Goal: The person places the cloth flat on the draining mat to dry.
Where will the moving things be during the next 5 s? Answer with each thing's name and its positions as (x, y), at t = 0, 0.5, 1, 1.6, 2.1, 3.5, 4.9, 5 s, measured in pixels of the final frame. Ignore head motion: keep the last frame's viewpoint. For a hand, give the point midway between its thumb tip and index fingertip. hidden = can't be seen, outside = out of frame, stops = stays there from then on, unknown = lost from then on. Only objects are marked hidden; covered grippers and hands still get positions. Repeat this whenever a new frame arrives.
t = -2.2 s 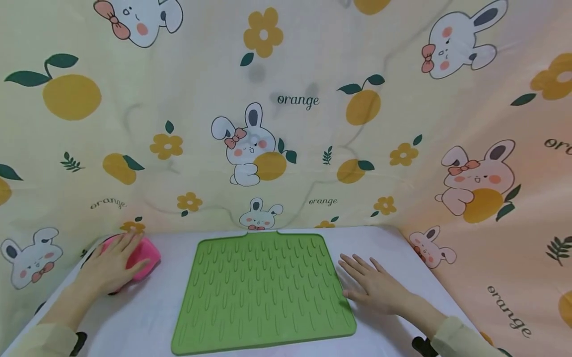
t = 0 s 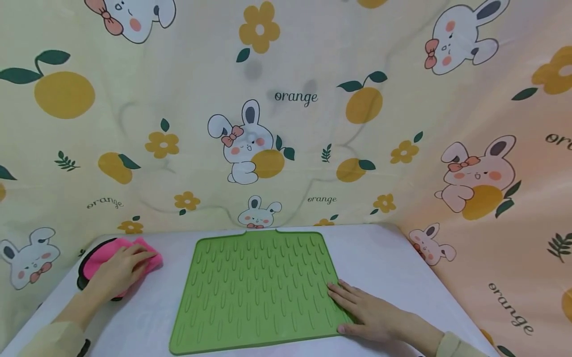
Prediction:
pink cloth with black trim: (120, 260) (132, 266) (160, 258) (222, 255) (263, 268) (281, 276) (273, 276) (273, 275)
left hand: (157, 262) (157, 250) (167, 235) (213, 225) (263, 233) (277, 260) (256, 268) (258, 274)

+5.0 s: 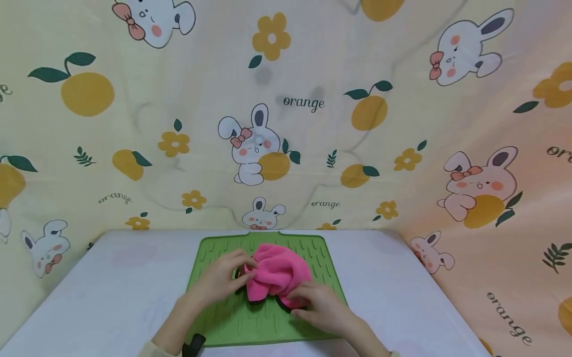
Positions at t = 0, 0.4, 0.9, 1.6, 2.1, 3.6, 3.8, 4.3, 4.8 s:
left hand: (261, 273) (262, 294) (260, 301) (259, 296) (246, 273) (241, 275) (250, 287) (247, 296) (246, 288)
right hand: (294, 308) (291, 309) (292, 309) (294, 303) (312, 285) (319, 288) (312, 296) (307, 305) (307, 304)

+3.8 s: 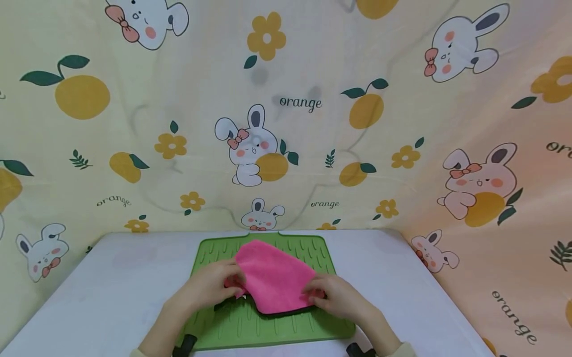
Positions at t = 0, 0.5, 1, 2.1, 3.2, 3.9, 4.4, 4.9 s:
pink cloth with black trim: (273, 279) (273, 278) (271, 278) (263, 283) (265, 287) (263, 288) (263, 290) (261, 294)
left hand: (249, 288) (245, 298) (245, 289) (227, 295) (223, 314) (221, 311) (217, 312) (213, 320)
right hand: (311, 296) (306, 306) (307, 305) (306, 311) (329, 301) (323, 300) (327, 305) (325, 316)

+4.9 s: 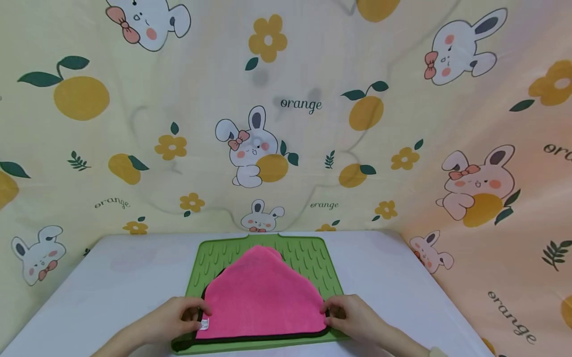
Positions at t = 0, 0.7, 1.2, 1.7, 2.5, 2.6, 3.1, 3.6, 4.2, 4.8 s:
left hand: (214, 322) (227, 275) (250, 255) (255, 255) (250, 304) (250, 305) (247, 271) (252, 256) (250, 256) (242, 238)
right hand: (326, 317) (307, 274) (281, 261) (275, 262) (272, 319) (272, 319) (281, 268) (277, 252) (278, 254) (287, 244)

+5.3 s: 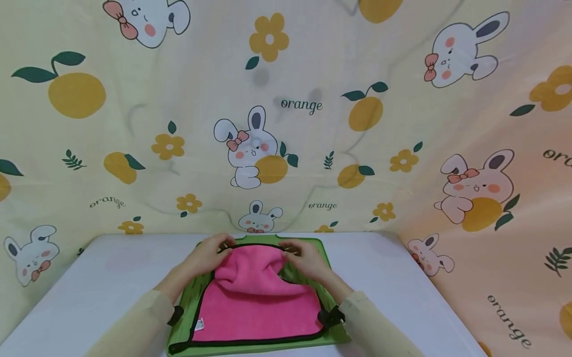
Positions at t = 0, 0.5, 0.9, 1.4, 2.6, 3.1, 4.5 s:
left hand: (239, 246) (229, 255) (228, 263) (228, 254) (229, 249) (229, 252) (225, 259)
right hand: (286, 248) (293, 252) (292, 257) (294, 251) (299, 238) (304, 248) (309, 243)

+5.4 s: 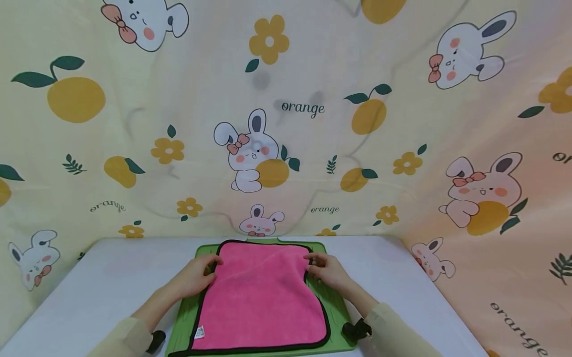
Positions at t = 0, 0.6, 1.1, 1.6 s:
left hand: (226, 268) (226, 273) (226, 274) (238, 284)
right hand: (311, 262) (317, 257) (316, 258) (307, 285)

